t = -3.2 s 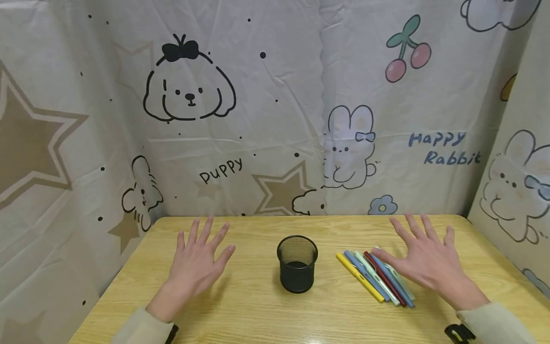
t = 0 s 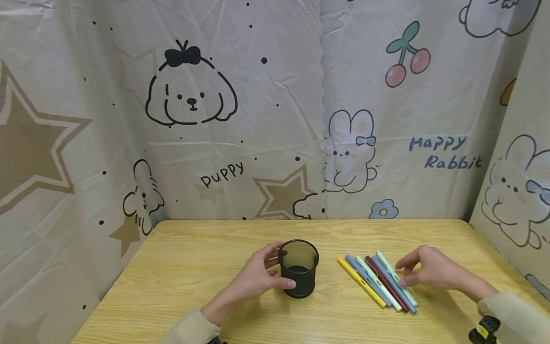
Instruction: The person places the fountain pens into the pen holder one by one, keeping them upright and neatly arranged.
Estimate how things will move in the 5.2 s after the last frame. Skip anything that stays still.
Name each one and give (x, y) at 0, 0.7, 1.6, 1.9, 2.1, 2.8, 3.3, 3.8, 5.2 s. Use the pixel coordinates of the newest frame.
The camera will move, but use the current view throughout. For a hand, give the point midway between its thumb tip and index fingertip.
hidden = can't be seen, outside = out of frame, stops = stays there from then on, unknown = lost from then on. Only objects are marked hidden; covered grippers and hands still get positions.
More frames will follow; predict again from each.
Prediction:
pale green fountain pen: (397, 278) (397, 278) (404, 276) (407, 277) (407, 277) (409, 278) (410, 278) (411, 278) (417, 275)
right hand: (393, 273) (392, 274) (399, 272) (402, 272) (399, 272) (403, 273) (402, 273) (401, 274) (408, 270)

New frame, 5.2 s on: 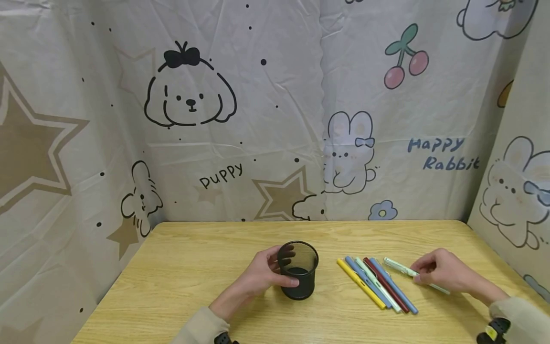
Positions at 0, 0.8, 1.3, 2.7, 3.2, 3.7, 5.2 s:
pale green fountain pen: (416, 276) (406, 267) (397, 259) (370, 249) (359, 242) (342, 235) (304, 238)
right hand: (407, 271) (399, 261) (390, 255) (365, 244) (355, 240) (338, 234) (302, 237)

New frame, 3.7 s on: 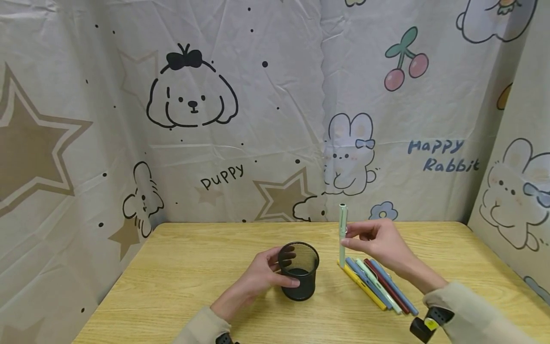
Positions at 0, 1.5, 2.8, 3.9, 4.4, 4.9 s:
pale green fountain pen: (343, 236) (305, 239) (296, 250) (296, 266) stops
right hand: (338, 235) (302, 238) (293, 248) (295, 247) (328, 239) (361, 247)

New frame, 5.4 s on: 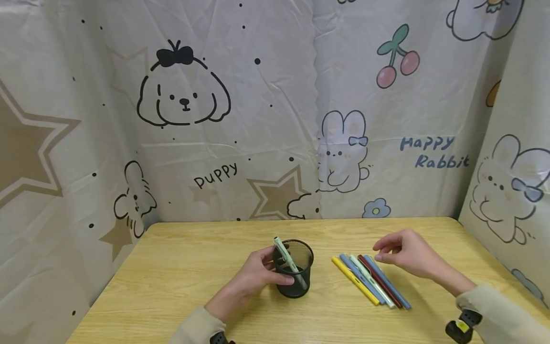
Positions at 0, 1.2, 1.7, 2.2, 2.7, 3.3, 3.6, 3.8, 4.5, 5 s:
right hand: (371, 252) (382, 273) (383, 275) (386, 274) stops

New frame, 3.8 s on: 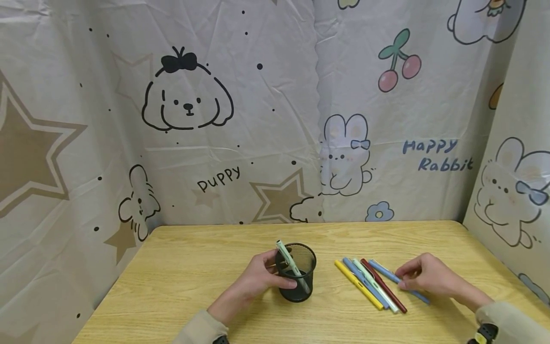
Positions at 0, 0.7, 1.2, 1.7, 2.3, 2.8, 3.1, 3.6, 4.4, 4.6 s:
blue fountain pen: (400, 282) (400, 281) (400, 280) (402, 280) (402, 277) (399, 272) (396, 271) (388, 269) (366, 263) (360, 261)
right hand: (393, 277) (392, 277) (392, 277) (393, 277) (394, 274) (392, 270) (388, 268) (380, 265) (360, 259) (355, 258)

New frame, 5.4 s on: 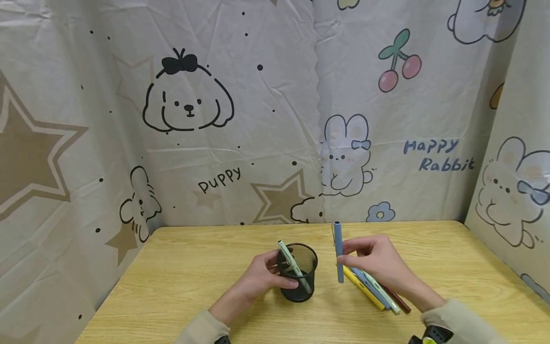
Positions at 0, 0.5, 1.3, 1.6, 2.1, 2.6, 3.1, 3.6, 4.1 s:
blue fountain pen: (339, 253) (324, 240) (310, 232) (306, 235) (304, 241) (303, 245) (303, 248) (301, 250) (296, 265)
right hand: (335, 252) (321, 242) (308, 234) (303, 235) (301, 241) (301, 245) (300, 247) (299, 248) (315, 240)

